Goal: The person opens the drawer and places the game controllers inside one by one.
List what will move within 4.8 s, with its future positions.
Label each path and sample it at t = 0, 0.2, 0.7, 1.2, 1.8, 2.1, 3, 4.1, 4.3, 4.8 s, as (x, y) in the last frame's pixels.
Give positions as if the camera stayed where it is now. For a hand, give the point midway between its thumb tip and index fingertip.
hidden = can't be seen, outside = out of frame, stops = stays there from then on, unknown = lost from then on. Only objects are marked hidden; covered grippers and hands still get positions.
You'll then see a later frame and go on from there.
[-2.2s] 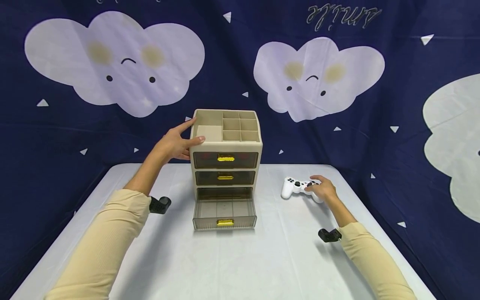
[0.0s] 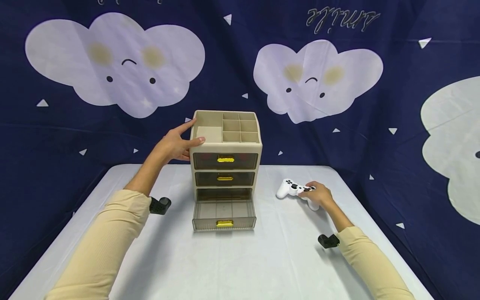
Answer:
white game controller: (299, 191) (298, 191) (298, 190) (298, 186) (290, 181) (283, 183) (252, 192) (227, 197) (225, 199) (222, 202)
right hand: (304, 191) (305, 191) (305, 190) (304, 185) (295, 181) (287, 184) (257, 192) (231, 197) (230, 199) (228, 202)

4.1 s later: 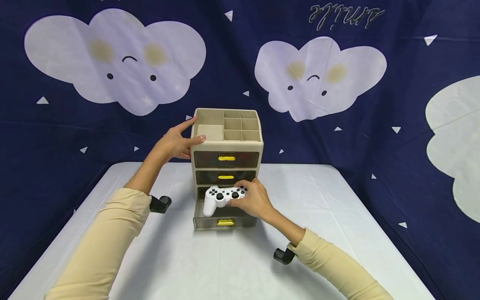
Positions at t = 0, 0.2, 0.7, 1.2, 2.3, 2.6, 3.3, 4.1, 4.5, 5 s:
right hand: (232, 196) (230, 198) (228, 201) (228, 201) (229, 203) (229, 202) (229, 202) (230, 197) (229, 197) (228, 217)

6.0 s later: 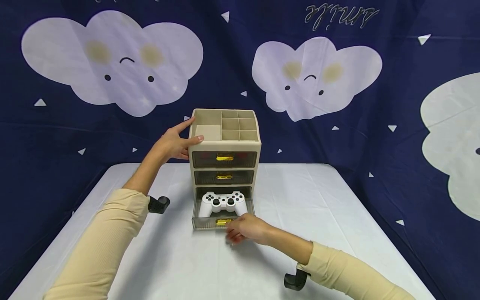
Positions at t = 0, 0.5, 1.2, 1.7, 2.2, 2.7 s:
translucent drawer with gold handle: (223, 215) (223, 214) (223, 203) (223, 197) stops
right hand: (226, 231) (227, 226) (225, 212) (226, 202) (225, 197) (225, 195)

